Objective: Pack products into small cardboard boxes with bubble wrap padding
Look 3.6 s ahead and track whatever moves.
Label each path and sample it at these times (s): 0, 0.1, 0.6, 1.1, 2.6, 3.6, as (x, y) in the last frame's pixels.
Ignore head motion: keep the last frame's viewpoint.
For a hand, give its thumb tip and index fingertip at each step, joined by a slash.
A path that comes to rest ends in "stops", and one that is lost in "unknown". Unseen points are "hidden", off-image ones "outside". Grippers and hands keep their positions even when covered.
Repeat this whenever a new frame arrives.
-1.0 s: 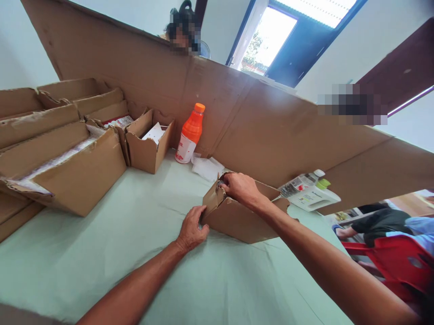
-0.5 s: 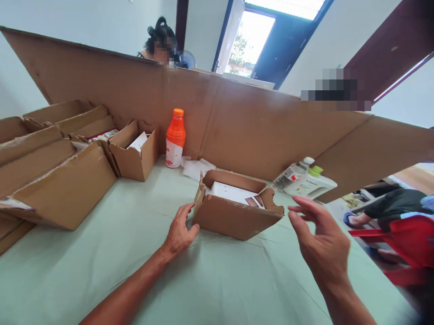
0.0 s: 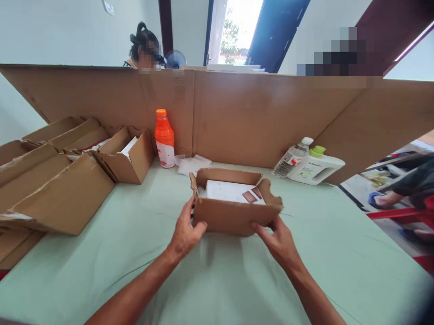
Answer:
small cardboard box holding a white product carton: (235, 204) (242, 218) (191, 226) (158, 220) (87, 188) (87, 188)
bubble wrap piece: (201, 191) (205, 207) (158, 226) (135, 231) (84, 209) hidden
left hand: (203, 224)/(197, 198) (205, 242)/(198, 211) (161, 270)/(152, 234) (138, 279)/(126, 242) (106, 246)/(96, 227) (109, 267)/(111, 252)
right hand: (253, 221)/(257, 214) (260, 232)/(264, 226) (220, 240)/(226, 232) (196, 230)/(202, 217) (136, 212)/(133, 196) (117, 299)/(121, 268)

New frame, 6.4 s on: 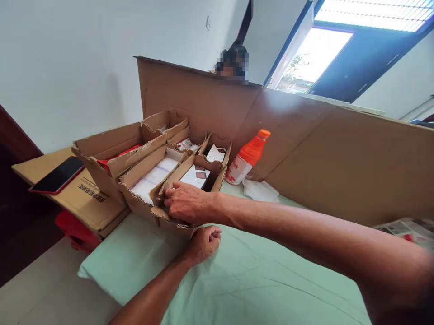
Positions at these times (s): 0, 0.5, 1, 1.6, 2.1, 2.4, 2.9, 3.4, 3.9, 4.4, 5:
bubble wrap piece: hidden hidden hidden hidden (267, 167) (255, 192) stops
bubble wrap strip: hidden hidden hidden hidden hidden hidden hidden hidden hidden (281, 177) (284, 203)
right hand: (175, 214)/(180, 217) (170, 216)/(175, 222) (165, 210)/(166, 215) (169, 215)/(173, 220) (292, 164)/(288, 165) (282, 185)/(279, 185) (213, 161)/(203, 161) (216, 163)/(204, 166) (211, 162)/(206, 166) (298, 180)/(295, 180) (294, 199)/(290, 199)

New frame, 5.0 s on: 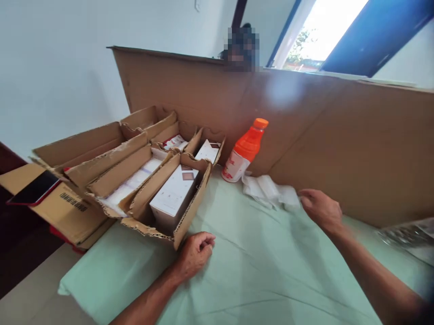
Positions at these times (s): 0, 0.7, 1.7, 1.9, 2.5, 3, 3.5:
bubble wrap strip: (288, 197) hidden (308, 201) stops
curled bubble wrap piece: hidden (175, 142) (253, 177) stops
long bubble wrap sheet: (134, 182) (134, 182) (134, 182) (134, 182) (149, 165) (181, 191) (284, 221)
left hand: (210, 248)/(216, 240) (209, 245)/(215, 238) (213, 251)/(216, 243) (204, 313)/(221, 301) (148, 184)/(145, 186) (191, 172)/(179, 165) (232, 211)/(235, 201)
right hand: (299, 194)/(294, 194) (177, 140)/(178, 139) (263, 176)/(260, 170) (264, 196)/(258, 188) (243, 233)/(235, 228) (247, 245)/(241, 225) (302, 203)/(294, 195)

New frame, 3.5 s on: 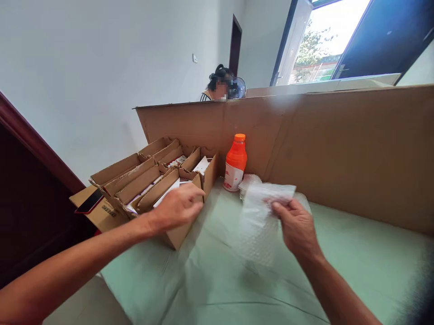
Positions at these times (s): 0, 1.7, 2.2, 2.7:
long bubble wrap sheet: (263, 219) (275, 201) stops
left hand: (199, 203)/(204, 198) (169, 142)/(165, 144) unknown
right hand: (271, 200)/(270, 195) (239, 214)/(236, 214) (239, 217)/(235, 216) (239, 217)/(234, 216)

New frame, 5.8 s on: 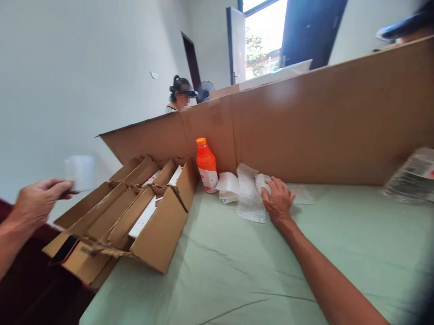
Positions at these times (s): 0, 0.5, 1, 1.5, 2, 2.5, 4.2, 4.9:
small cardboard box holding a white product carton: (149, 230) (149, 230) (149, 230) (149, 230) (145, 228) (207, 274) (278, 248) (266, 241)
bubble wrap strip: (298, 193) (298, 193) (298, 193) (298, 193) (298, 193) (298, 193) hidden (379, 258)
small bubble wrap roll: (263, 184) (274, 189) stops
small bubble wrap roll: hidden (225, 211) (263, 183) stops
right hand: (262, 186)/(261, 181) (223, 218)/(222, 207) (259, 188)/(258, 179) (261, 200)/(258, 191) (260, 249)/(254, 232) (281, 284)/(275, 261) unknown

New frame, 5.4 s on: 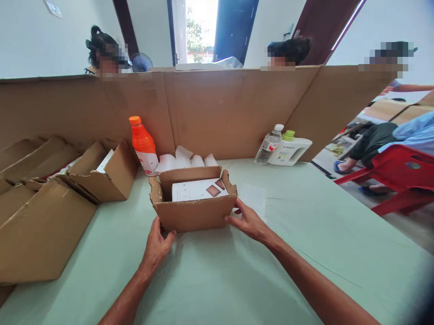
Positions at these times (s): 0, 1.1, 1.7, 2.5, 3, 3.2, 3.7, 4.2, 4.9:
small cardboard box holding a white product carton: (193, 200) (191, 184) (195, 177) stops
bubble wrap strip: (252, 199) (245, 228) (244, 237) (219, 260) (208, 277) (209, 276) (197, 280) (195, 281) (187, 279)
left hand: (174, 229)/(168, 215) (166, 259)/(160, 237) (180, 207)/(170, 191) outside/(196, 283) (185, 315)/(188, 277) (187, 309)/(191, 273) outside/(192, 295) outside/(191, 306) (173, 305)/(163, 271)
right hand: (225, 218)/(222, 200) (251, 227)/(244, 223) (217, 192)/(215, 185) (227, 323)/(213, 318) (240, 318)/(231, 303) outside (222, 322)/(211, 309) (210, 316)/(198, 306) (201, 294)/(195, 284)

